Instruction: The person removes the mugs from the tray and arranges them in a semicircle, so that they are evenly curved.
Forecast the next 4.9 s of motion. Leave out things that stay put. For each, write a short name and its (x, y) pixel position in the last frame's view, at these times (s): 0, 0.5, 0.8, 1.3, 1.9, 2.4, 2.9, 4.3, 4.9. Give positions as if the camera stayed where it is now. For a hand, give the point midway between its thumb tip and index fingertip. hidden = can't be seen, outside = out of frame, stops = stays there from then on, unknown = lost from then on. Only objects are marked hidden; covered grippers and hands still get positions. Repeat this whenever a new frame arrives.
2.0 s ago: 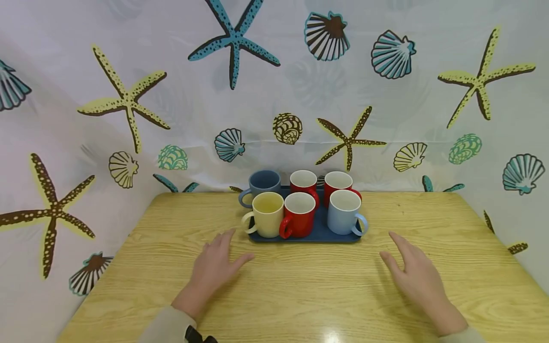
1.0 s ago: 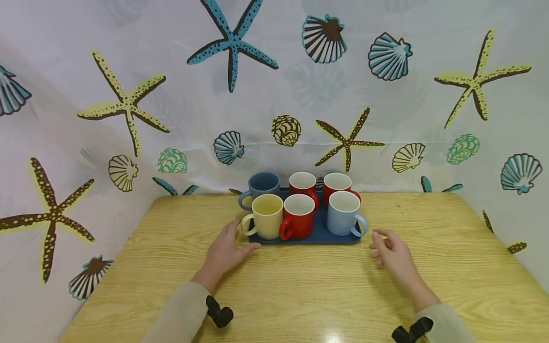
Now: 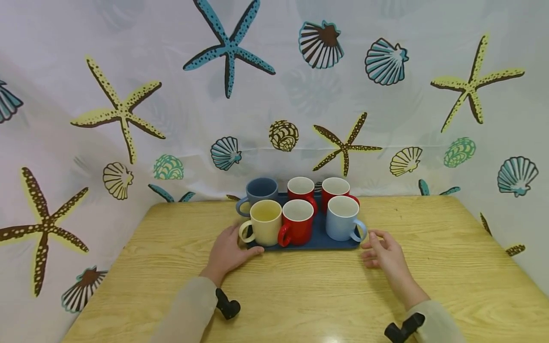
light blue mug with white interior: (342, 218) (342, 218) (342, 218) (342, 218) (343, 219) (345, 222) (351, 226) (367, 265) (375, 285)
right hand: (345, 225) (342, 225) (340, 224) (337, 223) (339, 225) (341, 227) (347, 232) (370, 271) (378, 289)

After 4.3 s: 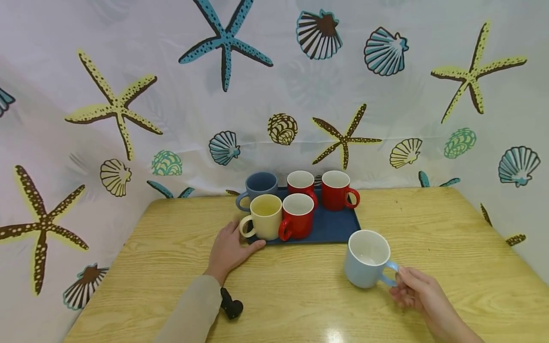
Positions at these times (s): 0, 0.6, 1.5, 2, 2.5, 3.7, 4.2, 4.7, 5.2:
light blue mug with white interior: (367, 258) (375, 277) (379, 306) stops
right hand: (370, 264) (379, 281) (385, 309) unknown

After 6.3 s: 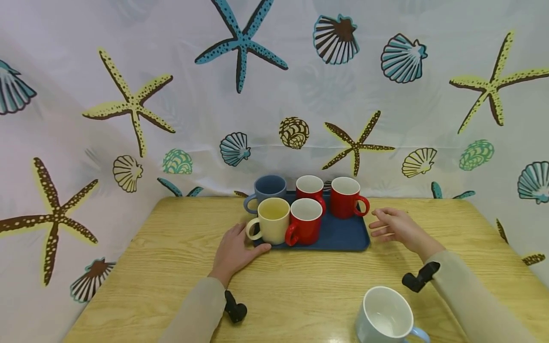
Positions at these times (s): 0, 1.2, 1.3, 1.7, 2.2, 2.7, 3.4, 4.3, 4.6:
red mug with white interior: (345, 197) (345, 198) (345, 198) (345, 198) (347, 201) (349, 204) (353, 208) (356, 222) (359, 228)
right hand: (350, 207) (340, 198) (339, 198) (338, 200) (341, 204) (343, 207) (347, 210) (355, 224) (358, 228)

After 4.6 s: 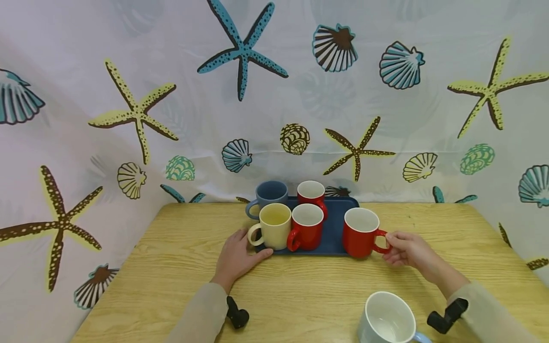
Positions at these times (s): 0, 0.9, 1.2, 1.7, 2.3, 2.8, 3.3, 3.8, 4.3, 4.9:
red mug with white interior: (360, 232) (364, 254) (364, 263) (365, 273) (363, 279) stops
right hand: (360, 233) (366, 254) (368, 263) (370, 273) (371, 279) (370, 282) unknown

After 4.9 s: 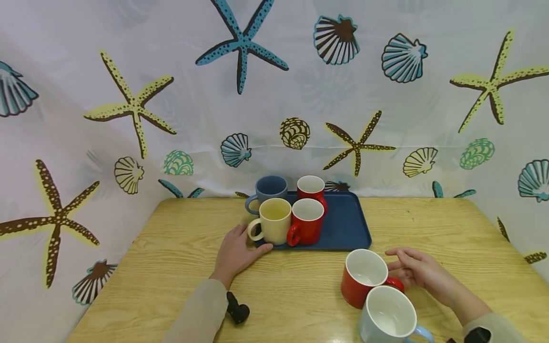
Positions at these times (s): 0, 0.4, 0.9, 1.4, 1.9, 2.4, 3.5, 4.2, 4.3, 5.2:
right hand: (364, 245) (360, 234) (353, 220) (341, 206) (331, 200) (322, 193) (304, 200) (299, 200) (300, 200) (312, 198)

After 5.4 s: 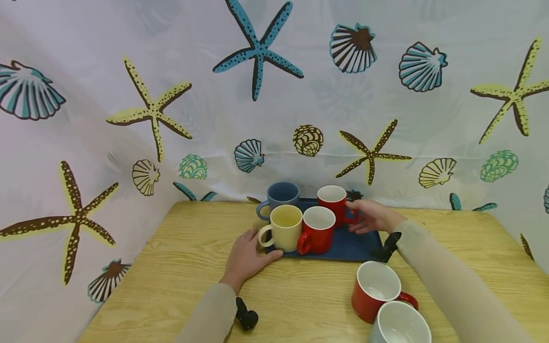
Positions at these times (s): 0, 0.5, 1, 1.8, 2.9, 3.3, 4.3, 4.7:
red mug with white interior: (332, 204) (340, 210) (348, 215) (360, 228) (357, 234) (348, 241) (342, 253) (341, 262)
right hand: (327, 205) (335, 208) (341, 210) (356, 222) (358, 230) (350, 234) (346, 243) (346, 249)

